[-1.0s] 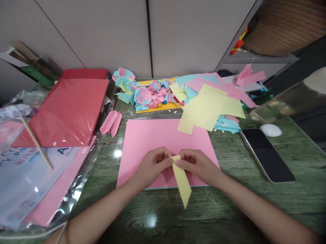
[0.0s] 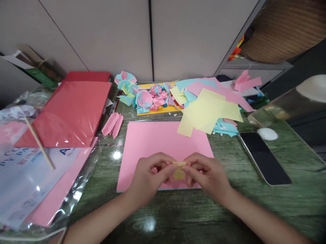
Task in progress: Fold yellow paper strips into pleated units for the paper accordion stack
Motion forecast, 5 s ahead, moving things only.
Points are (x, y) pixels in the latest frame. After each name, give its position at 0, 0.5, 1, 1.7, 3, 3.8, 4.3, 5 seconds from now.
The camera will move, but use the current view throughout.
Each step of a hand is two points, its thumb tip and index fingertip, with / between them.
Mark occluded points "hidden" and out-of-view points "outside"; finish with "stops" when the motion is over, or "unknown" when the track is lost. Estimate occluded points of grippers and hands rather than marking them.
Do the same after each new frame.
folded yellow paper strip: (179, 169) (182, 148) (181, 146) (178, 147) (175, 145) (172, 146) (174, 147) (172, 146)
left hand: (176, 166)/(176, 166) (176, 168)/(174, 153) (176, 161)/(171, 155) (178, 164)/(174, 159) (175, 164)/(172, 158) (179, 164)/(173, 160) (177, 166)/(174, 159) (178, 163)/(174, 156)
right hand: (181, 168)/(182, 168) (183, 160)/(181, 159) (178, 160)/(181, 158) (178, 158)/(183, 147) (176, 158)/(180, 164) (175, 159)/(178, 164) (178, 158)/(181, 164) (175, 161)/(177, 165)

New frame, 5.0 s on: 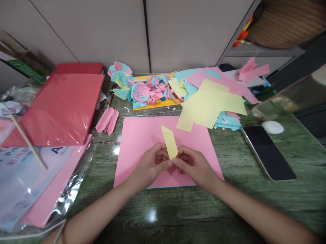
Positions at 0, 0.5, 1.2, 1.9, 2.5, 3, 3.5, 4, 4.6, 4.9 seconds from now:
folded yellow paper strip: (170, 143) (170, 145) (179, 155) (176, 155) (179, 149) (174, 147) stops
left hand: (176, 161)/(173, 153) (178, 163)/(175, 156) (161, 165)/(166, 167) (161, 162)/(168, 160) (166, 157)/(169, 151) (163, 153)/(165, 149) (161, 153)/(165, 150) (162, 151)/(163, 152) (163, 153)/(163, 152) (160, 150)/(164, 150)
right hand: (173, 159)/(175, 162) (174, 159)/(178, 164) (194, 147)/(190, 130) (189, 150)/(186, 149) (194, 149)/(190, 150) (190, 147)/(184, 147) (184, 151)/(181, 151) (185, 149)/(182, 150) (184, 148)/(183, 146) (183, 147)/(183, 146)

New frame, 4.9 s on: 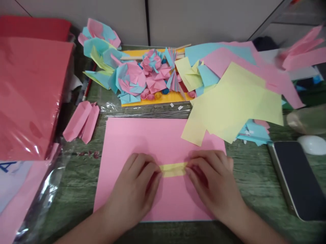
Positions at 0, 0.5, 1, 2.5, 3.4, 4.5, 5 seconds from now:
folded yellow paper strip: (173, 169) (172, 169) (173, 168) (174, 167) (173, 169) (175, 168) (185, 168)
left hand: (157, 174)/(162, 175) (157, 169)/(160, 170) (159, 167)/(160, 173) (158, 172)/(177, 168) (156, 198)/(162, 189) (174, 196)/(184, 173) (187, 169)/(185, 161)
right hand: (189, 170)/(189, 167) (190, 167)/(189, 166) (188, 165)/(189, 165) (190, 165)/(194, 167) (190, 164)/(195, 169) (193, 165)/(194, 162) (198, 163)/(198, 159)

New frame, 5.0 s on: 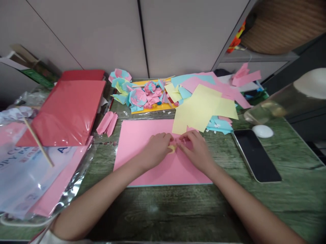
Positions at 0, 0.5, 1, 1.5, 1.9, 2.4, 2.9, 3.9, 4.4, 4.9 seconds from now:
folded yellow paper strip: (172, 148) (173, 143) (166, 153) stops
left hand: (174, 147)/(173, 144) (172, 144)/(167, 143) (152, 149)/(158, 151) (152, 159)/(157, 155) (151, 158)/(155, 157) (153, 154)/(155, 153) (153, 153)/(156, 152) (154, 153)/(154, 153) (153, 152)/(153, 152) (149, 156)/(159, 150)
right hand: (180, 143)/(180, 141) (180, 152)/(186, 136) (177, 153)/(174, 156) (175, 156)/(173, 153) (174, 155)/(174, 154) (175, 151)/(174, 150) stops

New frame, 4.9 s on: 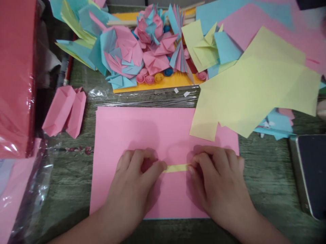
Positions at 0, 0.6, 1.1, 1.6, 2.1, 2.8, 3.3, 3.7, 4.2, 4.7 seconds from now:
folded yellow paper strip: (176, 168) (176, 168) (176, 168) (175, 168) (176, 167) (174, 170) (175, 170) (175, 171) (175, 175) (173, 193)
left hand: (149, 175)/(166, 167) (166, 195)/(176, 179) (158, 197)/(173, 180) (161, 196)/(176, 175) (161, 194)/(178, 175) (142, 213)/(156, 182) (146, 202)/(157, 177) (153, 192)/(159, 179) (159, 179)/(162, 173) (151, 196)/(160, 195)
right hand: (192, 167)/(193, 164) (192, 167)/(194, 165) (193, 167)/(193, 163) (192, 168)/(195, 163) (190, 170)/(194, 165) (191, 170)/(193, 161) (195, 167)/(201, 174) (198, 168)/(205, 176) (197, 173)/(201, 174) (188, 205)/(182, 183)

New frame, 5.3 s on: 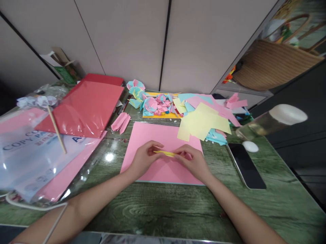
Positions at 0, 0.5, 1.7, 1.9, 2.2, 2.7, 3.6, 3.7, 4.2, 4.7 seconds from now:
folded yellow paper strip: (167, 153) (168, 152) (169, 154) (169, 154) (170, 156) (170, 156) (171, 157) (172, 156) (170, 158) (172, 159)
left hand: (164, 154)/(163, 147) (163, 154)/(162, 146) (164, 156)/(164, 150) (165, 156)/(166, 153) (164, 156)/(167, 153) (168, 159)/(167, 154) (169, 159)/(165, 164) (167, 158)/(163, 164) (167, 162)/(166, 164) (168, 161)/(166, 166)
right hand: (176, 155)/(173, 154) (174, 156)/(172, 152) (175, 157)/(172, 150) (175, 157)/(173, 154) (177, 157)/(173, 154) (175, 159)/(175, 155) (176, 155)/(177, 158) (179, 153)/(180, 156) (178, 155)/(180, 158) (178, 156)/(181, 163)

